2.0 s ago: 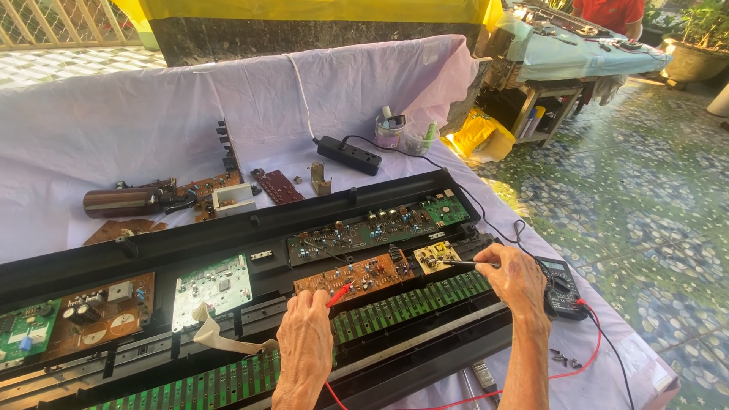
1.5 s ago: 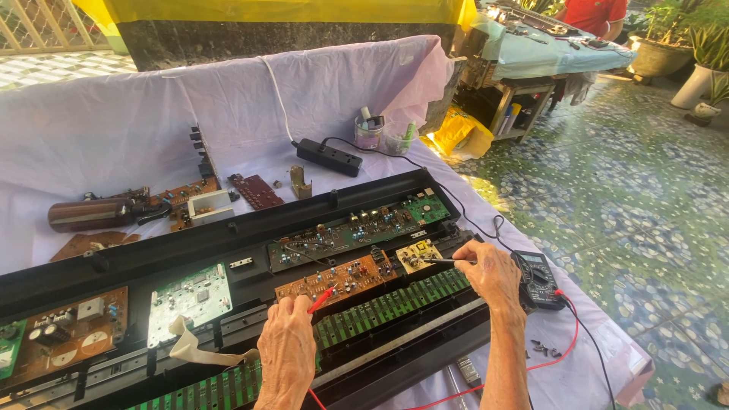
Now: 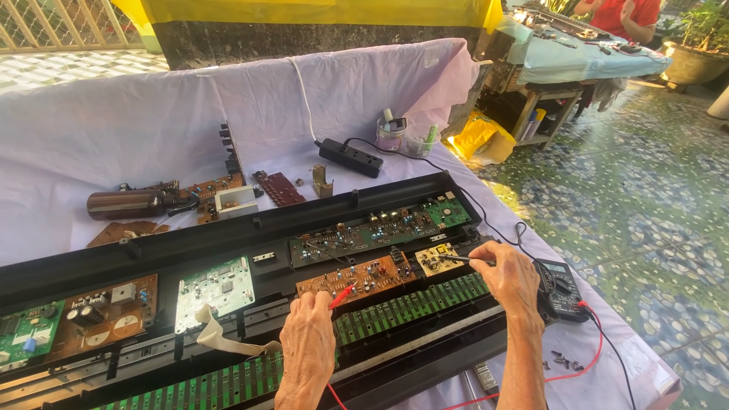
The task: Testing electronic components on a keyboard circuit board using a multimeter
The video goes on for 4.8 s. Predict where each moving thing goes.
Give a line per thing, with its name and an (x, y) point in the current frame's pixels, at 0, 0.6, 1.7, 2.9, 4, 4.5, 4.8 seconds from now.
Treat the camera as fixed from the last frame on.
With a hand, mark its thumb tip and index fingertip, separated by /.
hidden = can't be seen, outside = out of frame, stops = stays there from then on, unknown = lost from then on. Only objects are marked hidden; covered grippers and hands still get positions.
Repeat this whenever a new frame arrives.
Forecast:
black multimeter probe: (461, 259) (454, 257) (455, 259) (458, 254) (450, 219) (436, 221) (428, 215)
right hand: (473, 263)/(472, 260) (465, 260)/(464, 258) (468, 261)/(468, 259) (468, 260)/(466, 254) (462, 220)/(464, 219) (445, 222)/(445, 220) (437, 216)/(436, 215)

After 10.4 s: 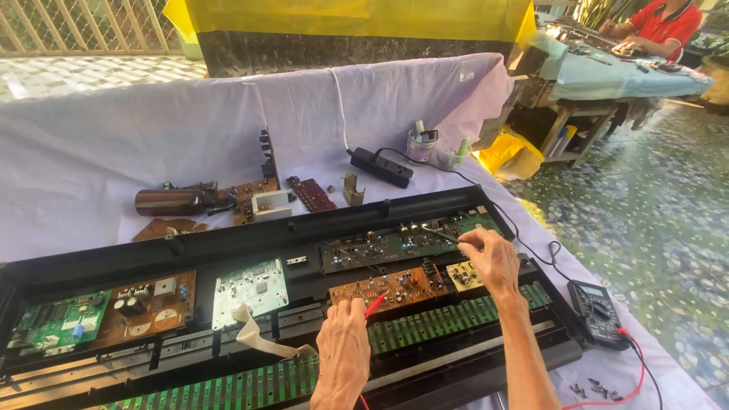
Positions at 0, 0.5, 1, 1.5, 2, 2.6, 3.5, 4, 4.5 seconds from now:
black multimeter probe: (445, 236) (439, 238) (442, 235) (437, 236) (433, 241) (435, 239) (378, 234) (364, 242) (351, 252)
left hand: (354, 320)/(362, 320) (358, 317)/(360, 317) (363, 305)/(358, 309) (355, 316)/(362, 318) (354, 311)/(359, 320) (348, 321)/(359, 319) (352, 332)/(359, 315) stops
right hand: (459, 245)/(462, 240) (456, 252)/(455, 247) (446, 246)/(445, 239) (450, 239)/(451, 238) (444, 242)/(446, 242) (446, 240)/(446, 239) (389, 234)/(388, 234) (376, 239)/(375, 239) (365, 248)/(364, 248)

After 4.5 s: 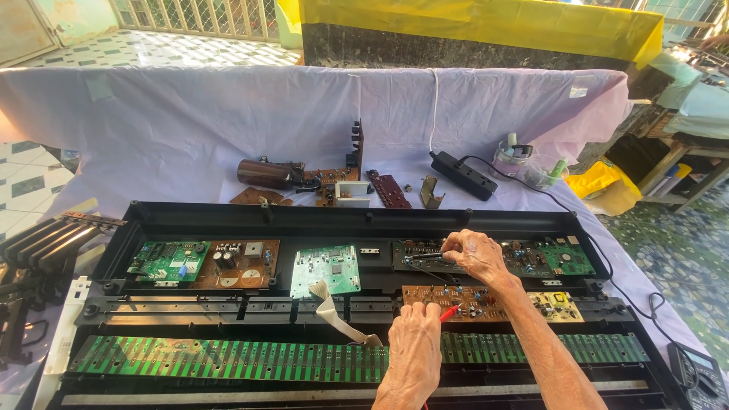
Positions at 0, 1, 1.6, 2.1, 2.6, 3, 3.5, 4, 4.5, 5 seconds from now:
black multimeter probe: (431, 255) (432, 255) (428, 258) (439, 249) (486, 276) (498, 275) (502, 277) (466, 282) (464, 281) (483, 280)
right hand: (446, 255)/(444, 255) (448, 256)/(446, 253) (442, 257)/(440, 256) (456, 250)/(454, 253) (508, 286)/(505, 282) (520, 286)/(514, 279) (523, 289)/(517, 278) (484, 291)/(480, 284) (483, 292)/(478, 285) (503, 292)/(498, 284)

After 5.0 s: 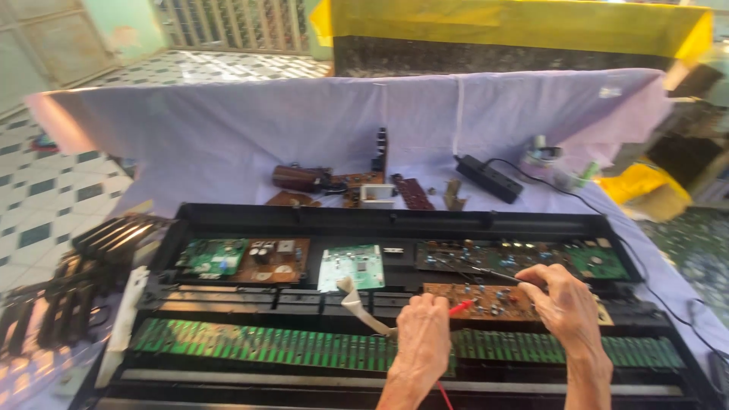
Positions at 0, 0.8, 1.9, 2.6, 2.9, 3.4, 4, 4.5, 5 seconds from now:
red multimeter probe: (460, 307) (421, 302) (421, 303) (419, 308) (420, 310) (417, 312) (423, 312) stops
black multimeter probe: (502, 276) (492, 294) (479, 293) (482, 300) (481, 304) (476, 308) stops
left hand: (441, 319)/(440, 312) (409, 308)/(407, 313) (407, 309)/(407, 316) (403, 311)/(405, 319) (402, 317)/(406, 320) (400, 318)/(402, 322) (403, 319)/(406, 324) stops
right hand: (523, 288)/(518, 280) (507, 298)/(502, 298) (494, 297)/(489, 296) (495, 302)/(491, 302) (500, 304)/(493, 306) (497, 309)/(489, 307) (494, 307)/(489, 304) stops

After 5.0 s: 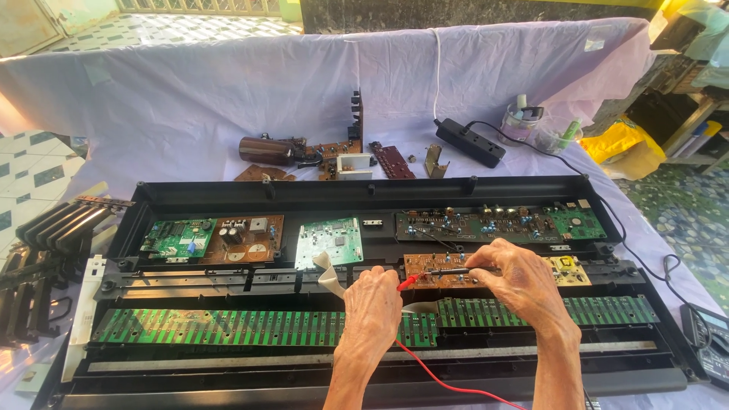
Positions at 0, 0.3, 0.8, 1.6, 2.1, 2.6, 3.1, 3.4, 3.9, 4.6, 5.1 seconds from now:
red multimeter probe: (407, 284) (406, 275) (424, 276) stops
black multimeter probe: (456, 271) (501, 267) (479, 268) (487, 261) (480, 262) (472, 261) (474, 261) (481, 268) stops
left hand: (385, 294)/(391, 299) (388, 284)/(390, 292) (410, 284)/(409, 290) (406, 286)/(412, 288) (407, 284)/(411, 287) (404, 285)/(410, 289) stops
right hand: (471, 273)/(467, 273) (518, 271)/(513, 272) (493, 270)/(491, 270) (504, 264)/(498, 264) (498, 265)/(494, 265) (487, 264)/(483, 264) (490, 264)/(487, 264) (495, 269)/(493, 268) stops

